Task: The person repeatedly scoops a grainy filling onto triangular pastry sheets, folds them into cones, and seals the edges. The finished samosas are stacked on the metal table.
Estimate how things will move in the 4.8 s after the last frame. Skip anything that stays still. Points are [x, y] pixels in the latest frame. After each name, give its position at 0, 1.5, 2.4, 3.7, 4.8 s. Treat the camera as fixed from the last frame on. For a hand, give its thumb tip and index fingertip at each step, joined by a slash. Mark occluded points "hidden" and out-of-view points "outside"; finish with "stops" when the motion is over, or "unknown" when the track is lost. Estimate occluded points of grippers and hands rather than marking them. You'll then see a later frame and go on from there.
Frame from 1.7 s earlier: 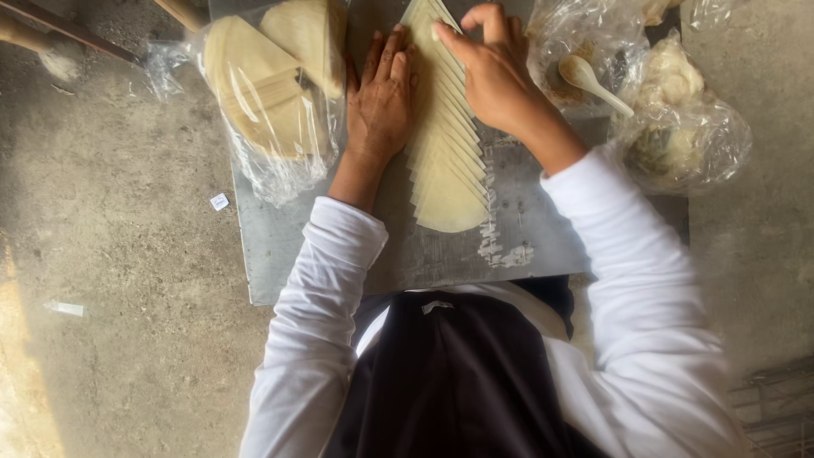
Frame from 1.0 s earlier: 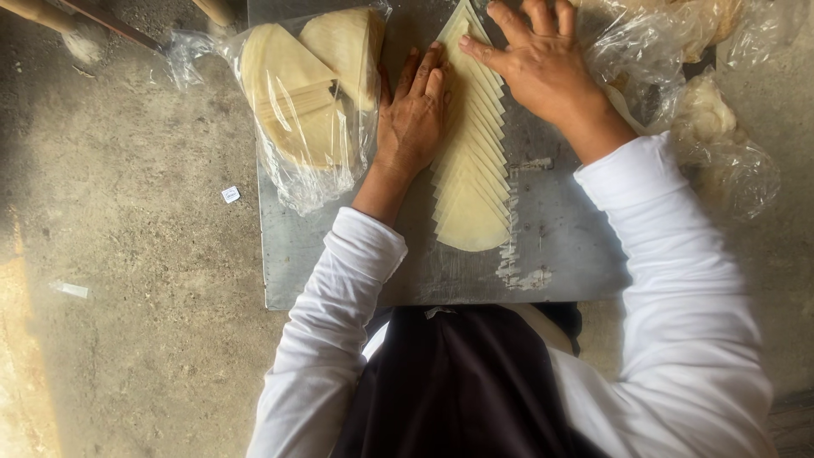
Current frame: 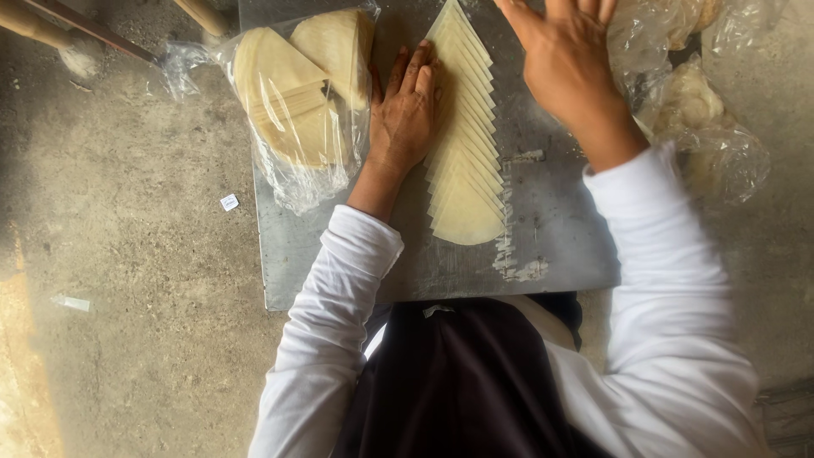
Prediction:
white plastic spoon: [604, 105] [604, 105] [604, 105] [604, 105] [614, 119]
clear plastic bag of grainy filling: [636, 53] [636, 53] [636, 53] [592, 87] [609, 112]
left hand: [436, 87]/[430, 63] [426, 80]/[426, 53] [447, 248]/[436, 234] [569, 38]/[572, 47] [487, 187]/[475, 174]

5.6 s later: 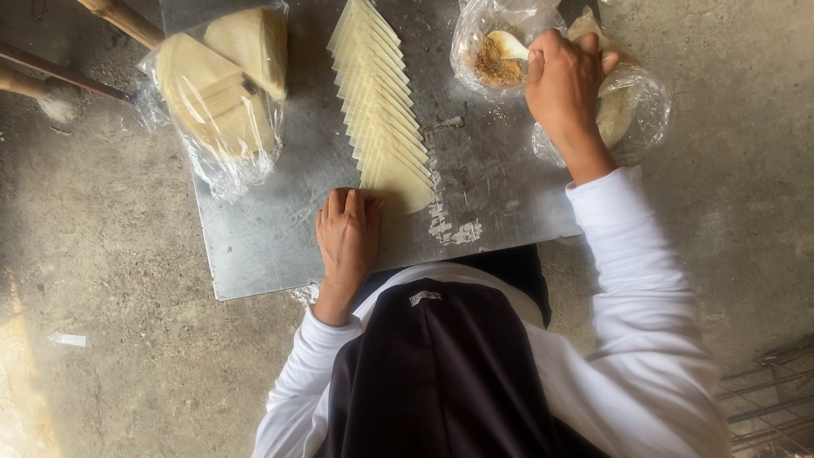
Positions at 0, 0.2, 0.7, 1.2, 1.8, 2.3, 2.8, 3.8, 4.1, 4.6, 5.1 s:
white plastic spoon: [514, 48] [511, 59] [524, 61] [423, 174] [410, 187] [431, 164] [521, 48] [421, 170] [410, 178] [523, 78] [512, 63]
left hand: [380, 201]/[369, 199] [381, 201]/[366, 197] [373, 201]/[361, 202] [376, 203]/[363, 189] [376, 201]/[370, 190] [378, 201]/[371, 187] [378, 199]/[371, 191] [379, 197]/[372, 187] [375, 197]/[365, 182] [380, 197]/[371, 192] [379, 197]/[374, 191]
right hand: [536, 57]/[535, 61] [536, 67]/[533, 69] [558, 61]/[550, 64] [454, 165]/[449, 165] [434, 194]/[431, 187] [456, 168]/[459, 160] [555, 55]/[545, 41] [446, 166]/[443, 164] [435, 184]/[430, 176] [554, 97]/[544, 94] [543, 93]/[535, 75]

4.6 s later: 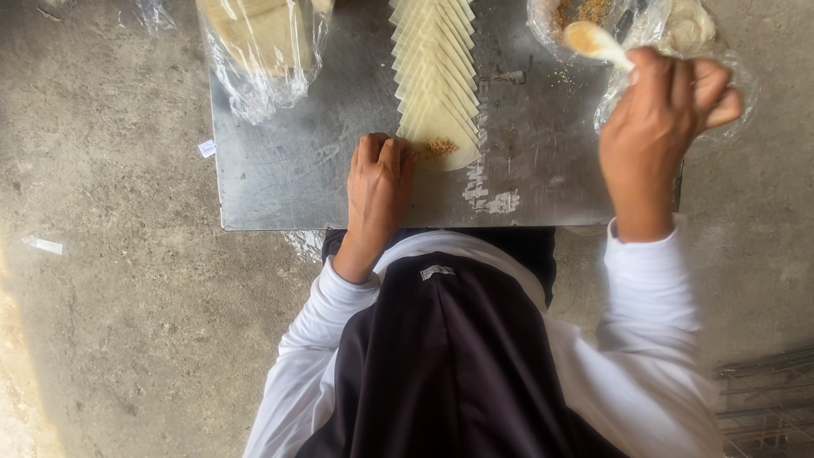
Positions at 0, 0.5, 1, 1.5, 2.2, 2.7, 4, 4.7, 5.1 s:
white plastic spoon: [603, 46] [592, 27] stops
left hand: [412, 154]/[404, 147] [412, 154]/[408, 147] [418, 157]/[417, 140] [428, 155]/[426, 144] [432, 158]/[433, 141] [433, 173]/[434, 144] [428, 132]/[420, 125] [424, 138]/[422, 132] [424, 142]/[418, 132]
right hand: [630, 74]/[619, 69] [616, 68]/[614, 44] [473, 170]/[476, 149] [473, 151]/[466, 139] [447, 154]/[444, 145] [450, 161]/[444, 146] [450, 138]/[446, 130] [442, 149]/[443, 133] [442, 143]/[443, 132]

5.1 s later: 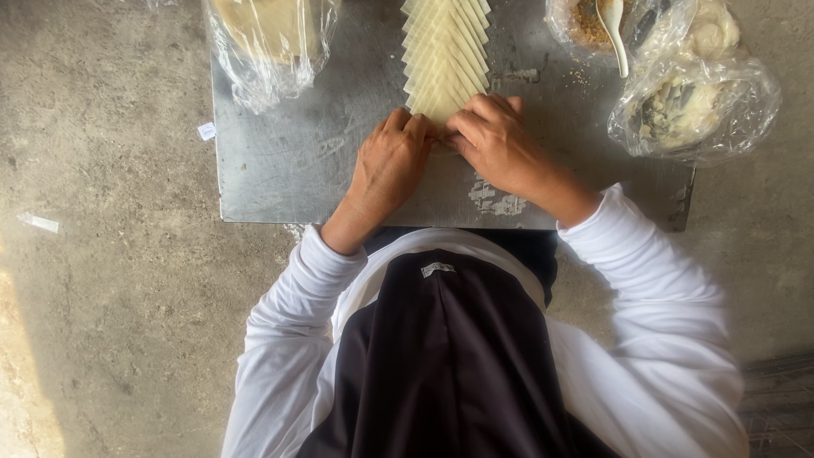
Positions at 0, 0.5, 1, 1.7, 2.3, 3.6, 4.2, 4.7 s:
triangular pastry sheet: [438, 129] [433, 126] [433, 122] [435, 116] [439, 109] [442, 89] [564, 101] hidden
left hand: [428, 142]/[422, 132] [430, 136]/[421, 127] [432, 133]/[426, 123] [430, 125]/[424, 117] [427, 116]/[427, 106] [419, 134]/[407, 79] [415, 147]/[401, 130] [414, 142]/[403, 139]
right hand: [447, 144]/[449, 133] [439, 140]/[445, 132] [440, 135]/[445, 125] [445, 123]/[445, 112] [450, 121]/[446, 100] [443, 97]/[444, 81] [579, 116]/[582, 105] [653, 213]/[653, 215]

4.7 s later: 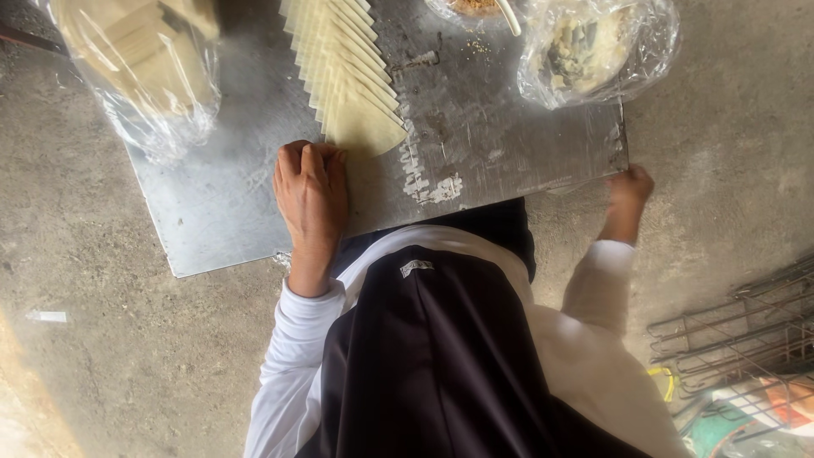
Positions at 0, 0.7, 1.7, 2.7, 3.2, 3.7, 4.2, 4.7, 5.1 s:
white plastic spoon: [505, 9] [505, 9] hidden [448, 67] [373, 138] [362, 140] [485, 36] outside outside
right hand: [619, 154]/[620, 157] [743, 89]/[748, 71] unknown

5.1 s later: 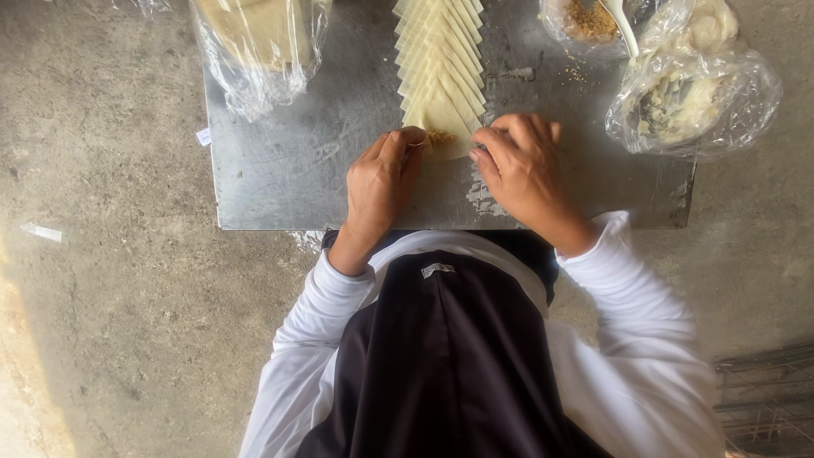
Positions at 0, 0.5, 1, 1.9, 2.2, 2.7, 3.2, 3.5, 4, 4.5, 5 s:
triangular pastry sheet: [443, 132] [443, 132] [437, 133] [438, 131] [437, 127] [438, 126] [436, 121] [435, 120] [434, 119] [431, 115] [429, 109]
left hand: [421, 146]/[416, 136] [422, 147]/[419, 133] [425, 146]/[423, 135] [422, 155]/[430, 140] [428, 164]/[433, 138] [433, 162]/[431, 138] [426, 118]/[422, 117] [424, 118]/[419, 105] [429, 131]/[424, 119] [426, 120]/[416, 113] [424, 117]/[419, 113]
right hand: [471, 154]/[477, 139] [469, 148]/[475, 137] [459, 147]/[462, 128] [450, 157]/[452, 130] [452, 158]/[445, 142] [446, 145]/[444, 135] [449, 119]/[449, 117] [447, 122]/[447, 116] [441, 132]/[443, 124] [436, 129]/[441, 120] [433, 123]/[439, 111]

